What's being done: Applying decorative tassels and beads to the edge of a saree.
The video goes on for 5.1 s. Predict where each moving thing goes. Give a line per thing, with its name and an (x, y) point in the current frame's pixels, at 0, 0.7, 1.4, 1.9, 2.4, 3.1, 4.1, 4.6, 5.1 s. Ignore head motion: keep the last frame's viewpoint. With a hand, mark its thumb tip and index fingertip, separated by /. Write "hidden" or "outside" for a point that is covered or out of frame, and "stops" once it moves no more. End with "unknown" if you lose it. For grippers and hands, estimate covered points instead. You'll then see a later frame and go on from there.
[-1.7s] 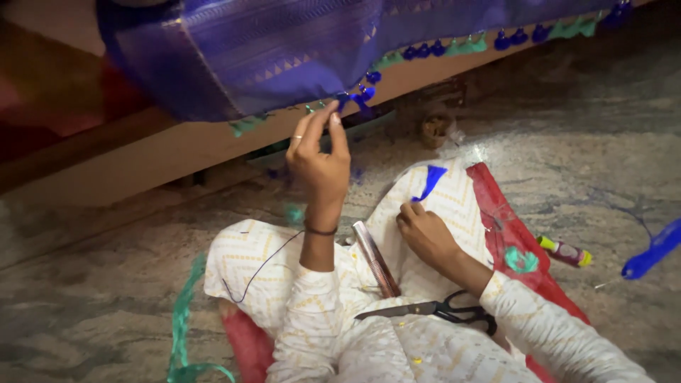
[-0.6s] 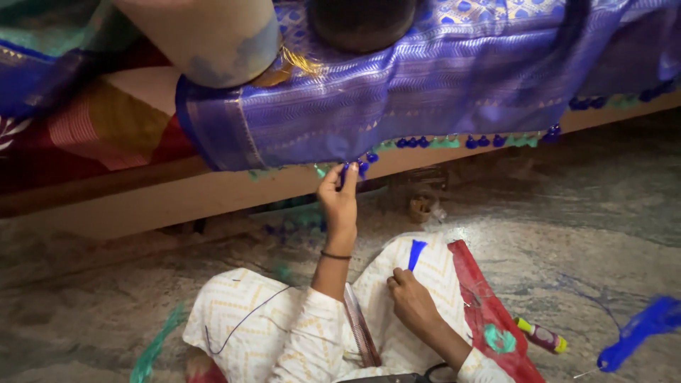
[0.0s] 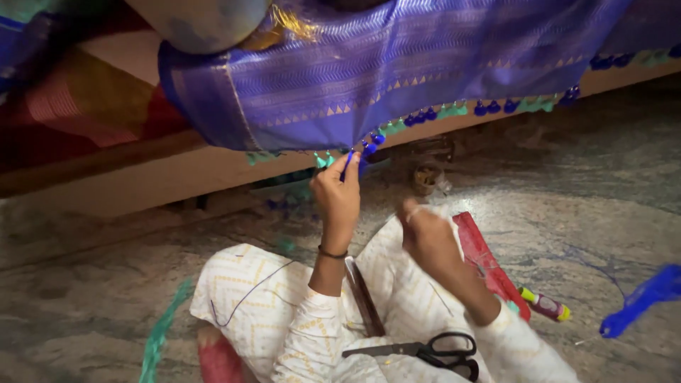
blue silk thread tassel: (403, 207) (359, 174) (364, 169) (364, 168) (363, 168) (364, 168) (365, 168) (373, 169) (382, 170)
left hand: (356, 154)/(353, 151) (355, 177)/(343, 166) (362, 171)/(365, 171) (362, 177)/(362, 177) (360, 178)/(360, 175) (360, 177)/(361, 180) (361, 177)/(361, 176) (364, 180)/(364, 173) (379, 182)/(394, 180)
right hand: (406, 223)/(402, 216) (358, 162)/(353, 167) (382, 183)/(376, 175) (374, 169)/(369, 159) (374, 166)/(369, 159) (373, 166)/(369, 161) (372, 165)/(367, 159) (373, 165)/(366, 155) (391, 162)/(386, 157)

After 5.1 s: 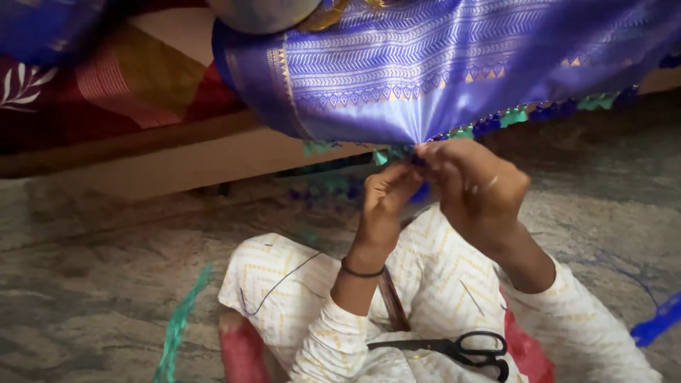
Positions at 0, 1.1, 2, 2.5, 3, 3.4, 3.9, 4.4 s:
blue silk thread tassel: (418, 162) (429, 151) (433, 159) (419, 165) (414, 165) (417, 173) (407, 178) (409, 177)
left hand: (416, 174)/(431, 173) (419, 163)/(424, 154) (431, 173)/(437, 166) (415, 175)/(422, 172) (411, 176)/(414, 169) (414, 179)/(421, 171) (411, 178)/(422, 177) (408, 176)/(416, 171)
right hand: (440, 152)/(436, 147) (457, 87)/(457, 83) (467, 175)/(462, 168) (480, 155)/(472, 136) (420, 159)/(423, 152) (426, 186)/(425, 180) (454, 257)/(454, 249) (421, 155)/(417, 155)

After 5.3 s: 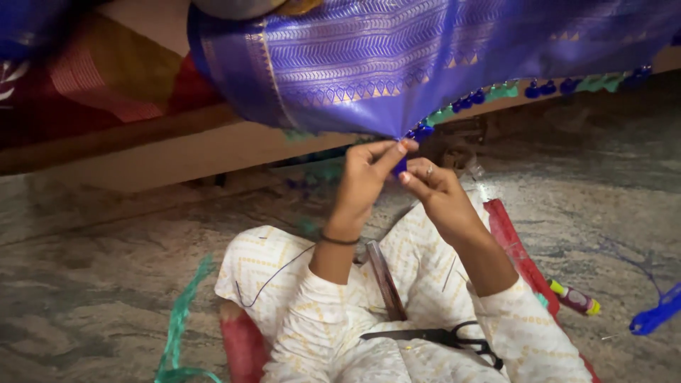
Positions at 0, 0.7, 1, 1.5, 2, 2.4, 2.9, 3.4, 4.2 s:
blue silk thread tassel: (400, 165) (410, 149) (405, 150) (399, 158) (397, 158) (396, 161) (386, 162) (403, 154) (393, 151)
brown comb: (385, 281) (385, 281) (385, 281) (380, 274) (432, 178) hidden hidden hidden (371, 264)
left hand: (404, 147)/(414, 148) (395, 164)/(390, 156) (400, 141)/(410, 143) (397, 141)/(409, 144) (397, 137)/(410, 141) (393, 136)/(408, 140) (384, 139)/(397, 142) (401, 144)/(404, 142) (394, 153)/(403, 154)
right hand: (404, 176)/(396, 175) (407, 158)/(402, 160) (401, 160)/(397, 159) (372, 271)/(382, 250) (453, 186)/(453, 178) (454, 169)/(429, 158) (443, 179)/(424, 171) (443, 151)/(429, 146) (425, 186)/(418, 180)

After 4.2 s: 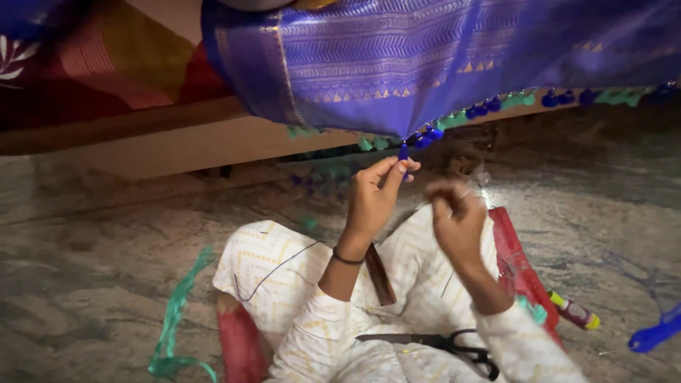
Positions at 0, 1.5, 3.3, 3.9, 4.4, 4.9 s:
blue silk thread tassel: (403, 160) (406, 153) (398, 146) (396, 144) stops
left hand: (404, 161)/(413, 162) (408, 157)/(412, 153) (398, 150)/(399, 145) stops
right hand: (432, 196)/(425, 190) (456, 129)/(459, 116) unknown

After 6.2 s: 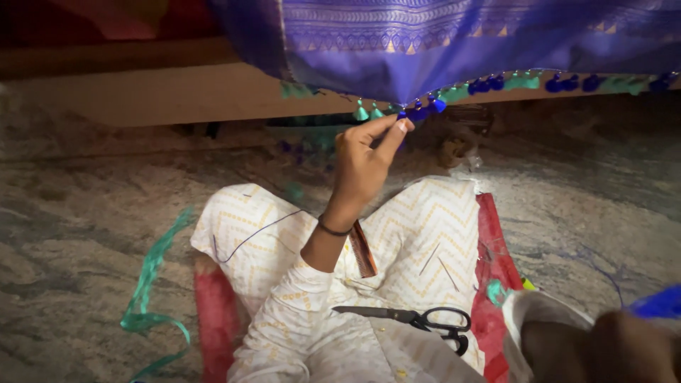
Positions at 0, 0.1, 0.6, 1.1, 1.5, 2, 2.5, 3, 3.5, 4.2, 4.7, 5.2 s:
blue silk thread tassel: (402, 119) (406, 122) (402, 138) (386, 137) (385, 152) (401, 126) (394, 144) (395, 145) (396, 145) (402, 138) (407, 133) hidden
thin gold thread: hidden hidden hidden hidden hidden (416, 124) (414, 133) (401, 127) (413, 131) (411, 128) (410, 125) hidden
left hand: (403, 124)/(406, 121) (405, 125)/(410, 123) (404, 128)/(417, 131) (402, 128)/(404, 129) (394, 136)/(395, 129) (403, 125)/(411, 126) (388, 131)/(397, 122) (385, 131)/(395, 119) (389, 133)/(399, 126) (394, 134)/(395, 128) (405, 131)/(414, 133) (391, 132)/(389, 123)

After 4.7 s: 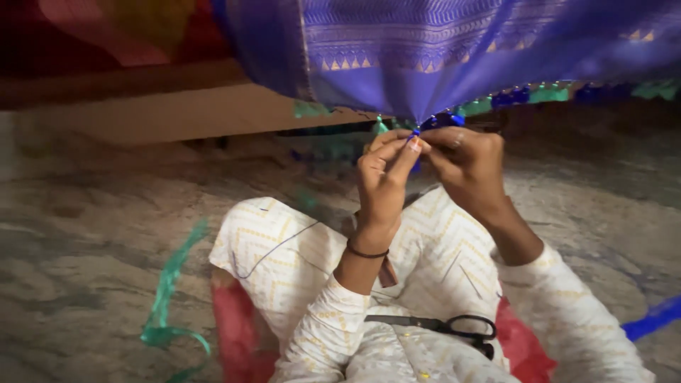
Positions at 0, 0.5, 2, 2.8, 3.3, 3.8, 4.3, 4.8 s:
thin gold thread: (419, 139) hidden (414, 139) (416, 143) (418, 146) (412, 152) (409, 146) (419, 142)
left hand: (415, 146)/(424, 147) (401, 147)/(398, 138) (414, 146)/(411, 145) (403, 157)/(411, 138) (410, 150)/(413, 146) (407, 147)/(404, 143) (395, 138)/(388, 139) (416, 147)/(413, 138)
right hand: (423, 144)/(422, 136) (404, 140)/(390, 119) (428, 133)/(424, 130) (419, 136)/(417, 134) (425, 150)/(427, 148) (416, 153)/(420, 136) (423, 150)/(428, 154) (435, 144)/(430, 138)

